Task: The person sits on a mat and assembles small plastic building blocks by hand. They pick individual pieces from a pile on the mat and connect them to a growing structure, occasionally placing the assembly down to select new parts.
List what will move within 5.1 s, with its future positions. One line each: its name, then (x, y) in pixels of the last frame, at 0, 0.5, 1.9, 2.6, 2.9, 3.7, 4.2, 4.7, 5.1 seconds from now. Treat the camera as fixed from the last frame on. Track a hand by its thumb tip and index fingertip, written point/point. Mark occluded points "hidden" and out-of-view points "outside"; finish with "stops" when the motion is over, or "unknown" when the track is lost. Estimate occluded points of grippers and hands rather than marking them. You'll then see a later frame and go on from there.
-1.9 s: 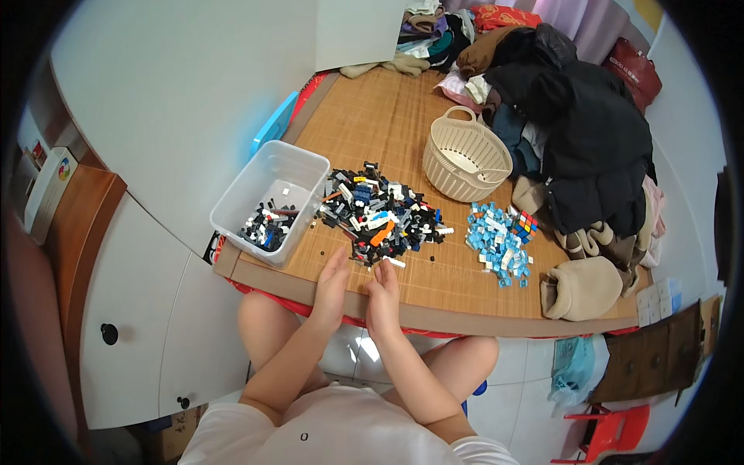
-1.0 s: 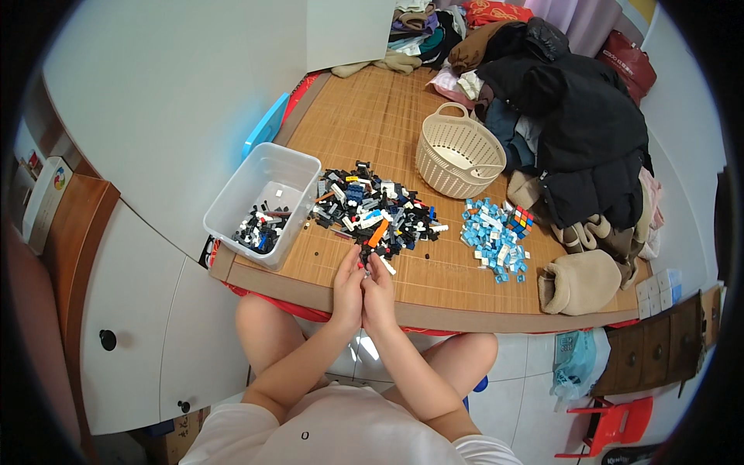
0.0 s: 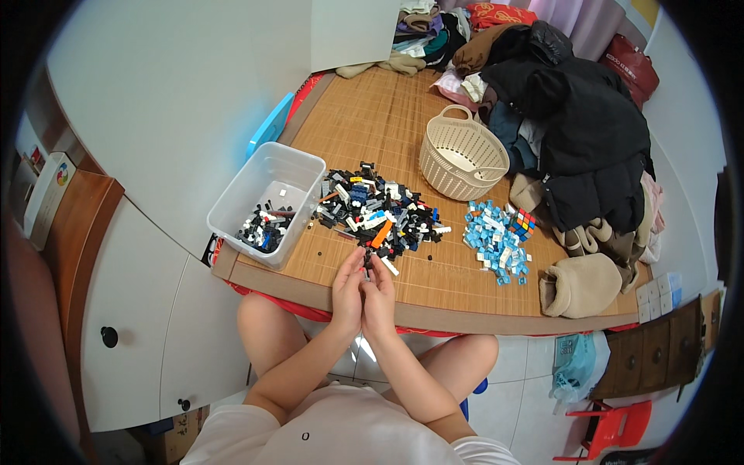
handful of small dark building blocks: (367, 264) (371, 266) (268, 230) hidden hidden hidden hidden hidden hidden
handful of blocks with long white brick: (389, 266) (389, 266) (389, 266) (389, 266) (389, 266) (368, 262) stops
left hand: (360, 272)/(361, 250) (362, 272)/(364, 249) (248, 228)/(251, 200) (317, 258)/(312, 240) (331, 251)/(327, 239) (361, 264)/(361, 246) stops
right hand: (363, 280)/(373, 255) (369, 279)/(378, 256) (288, 221)/(286, 203) (397, 286)/(406, 265) (385, 278)/(396, 256) (362, 276)/(371, 257) stops

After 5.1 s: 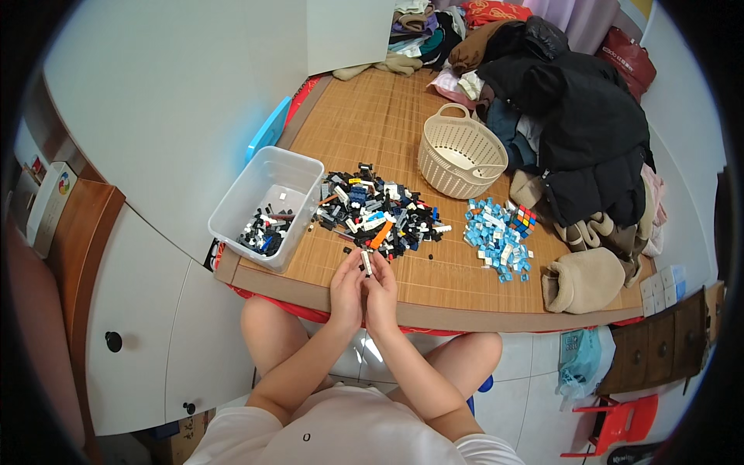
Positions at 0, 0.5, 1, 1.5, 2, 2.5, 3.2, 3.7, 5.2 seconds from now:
handful of blocks with long white brick: (366, 263) (369, 260) (349, 239) (267, 220) (261, 236) hidden hidden hidden hidden
left hand: (359, 269)/(362, 251) (357, 268)/(360, 248) (334, 253)/(336, 227) (251, 234)/(252, 207) (240, 238)/(237, 211) (328, 254)/(328, 230) (355, 259)/(353, 244) (368, 268)/(369, 252) (370, 272)/(373, 254)
right hand: (366, 277)/(373, 254) (366, 278)/(373, 251) (348, 261)/(357, 230) (273, 237)/(278, 205) (267, 248)/(272, 209) (355, 276)/(366, 244) (383, 273)/(396, 253) (370, 272)/(383, 251) (374, 276)/(383, 256)

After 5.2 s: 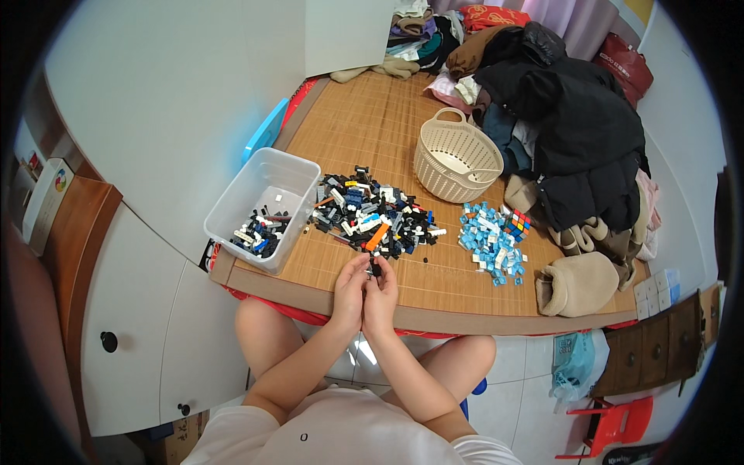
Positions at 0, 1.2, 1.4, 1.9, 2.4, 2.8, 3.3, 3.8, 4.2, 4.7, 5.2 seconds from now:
handful of black and white blocks: (373, 269) (352, 257) (320, 240) (261, 226) hidden hidden hidden hidden hidden hidden hidden
left hand: (365, 275)/(369, 256) (337, 261)/(341, 237) (301, 248)/(305, 219) (240, 231)/(247, 205) (240, 233)/(246, 204) (310, 255)/(319, 231) (344, 277)/(349, 263) (354, 269)/(356, 256) (362, 265)/(364, 254) (367, 269)/(368, 256) (367, 273)/(366, 259)
right hand: (369, 279)/(378, 259) (350, 273)/(359, 242) (319, 258)/(328, 223) (266, 236)/(272, 207) (281, 222)/(277, 208) (339, 257)/(330, 237) (370, 288)/(370, 278) (383, 276)/(392, 258) (367, 275)/(380, 254) (369, 278)/(378, 256) (372, 278)/(379, 258)

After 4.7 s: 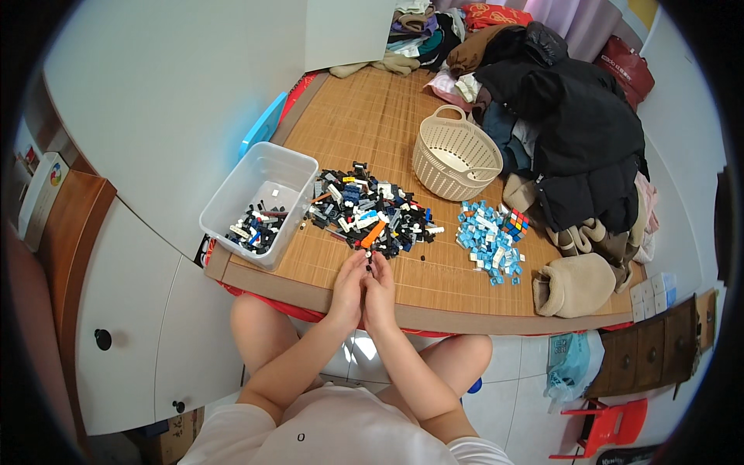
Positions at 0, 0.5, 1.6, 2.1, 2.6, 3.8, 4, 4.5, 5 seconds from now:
handful of small black blocks: (369, 262) (369, 265) (369, 266) (290, 225) (243, 231) hidden hidden hidden hidden
orange brick separator: (373, 234) (373, 234) (373, 234) (373, 234) (373, 234) (373, 234) (373, 234) (366, 233) (359, 246)
left hand: (364, 266)/(365, 252) (364, 270)/(363, 255) (361, 272)/(363, 255) (284, 241)/(285, 216) (234, 230)/(237, 206) (315, 247)/(308, 225) (321, 240)/(314, 221) (354, 247)/(349, 228) (352, 267)/(350, 247)
right hand: (366, 275)/(376, 253) (369, 276)/(377, 255) (368, 276)/(374, 254) (302, 243)/(303, 214) (264, 214)/(260, 202) (402, 274)/(413, 255) (396, 268)/(407, 249) (370, 261)/(382, 241) (383, 282)/(389, 259)

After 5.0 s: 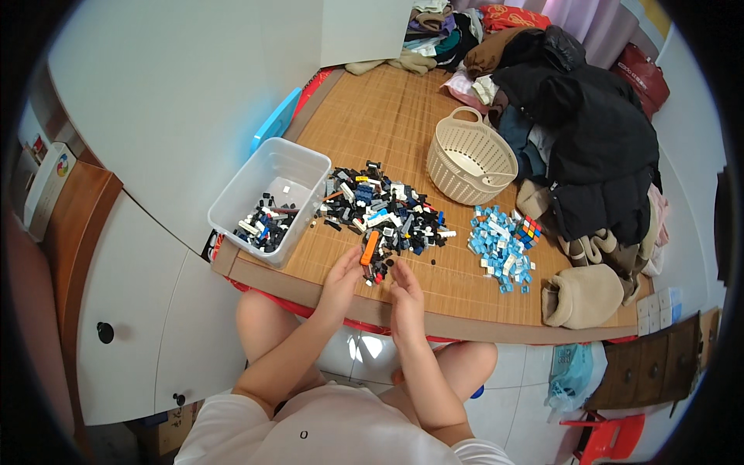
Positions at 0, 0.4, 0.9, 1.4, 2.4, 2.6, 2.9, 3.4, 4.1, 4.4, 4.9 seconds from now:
handful of red, black and white blocks: (375, 278) (375, 278) (378, 281) (378, 283) (327, 234) (290, 217) (264, 232) hidden hidden hidden hidden
left hand: (361, 268)/(359, 247) (357, 292)/(355, 271) (371, 292)/(372, 272) (369, 292)/(371, 274) (313, 251)/(316, 222) (275, 236)/(279, 205) (246, 232)/(247, 203) (279, 246)/(279, 214) (357, 277)/(355, 258) (367, 283)/(367, 264) (377, 284)/(378, 266)
right hand: (391, 285)/(398, 261) (381, 300)/(393, 277) (372, 297)/(385, 273) (373, 301)/(384, 276) (328, 255)/(337, 222) (292, 234)/(299, 204) (275, 220)/(277, 201) (311, 234)/(307, 215) (394, 291)/(403, 270) (382, 292)/(393, 268) (378, 290)/(392, 267)

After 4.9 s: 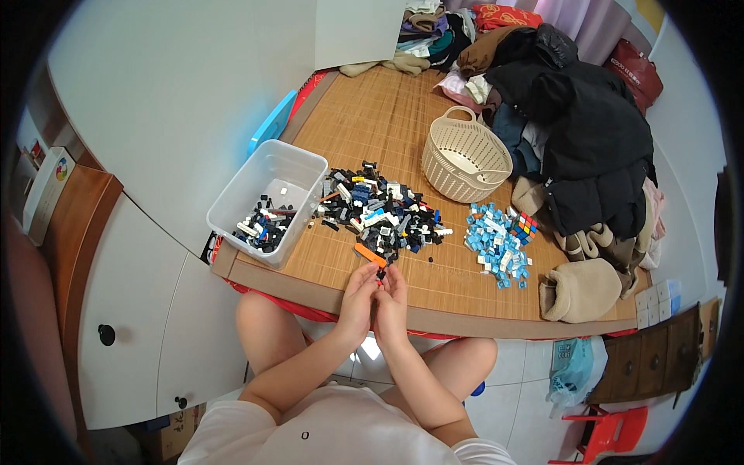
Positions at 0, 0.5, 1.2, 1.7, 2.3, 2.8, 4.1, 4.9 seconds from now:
handful of black and red blocks: (381, 276) (380, 278) (381, 277) (376, 273) (286, 224) (264, 220) hidden hidden
left hand: (375, 283)/(376, 265) (374, 284)/(376, 267) (375, 284)/(377, 266) (368, 280)/(372, 262) (273, 238)/(276, 211) (248, 233)/(248, 207) (354, 275)/(354, 261) (374, 274)/(376, 261)
right hand: (377, 289)/(390, 266) (377, 290)/(387, 267) (377, 291)/(388, 268) (371, 289)/(383, 261) (288, 245)/(293, 208) (262, 239)/(270, 202) (392, 294)/(404, 271) (378, 280)/(390, 260)

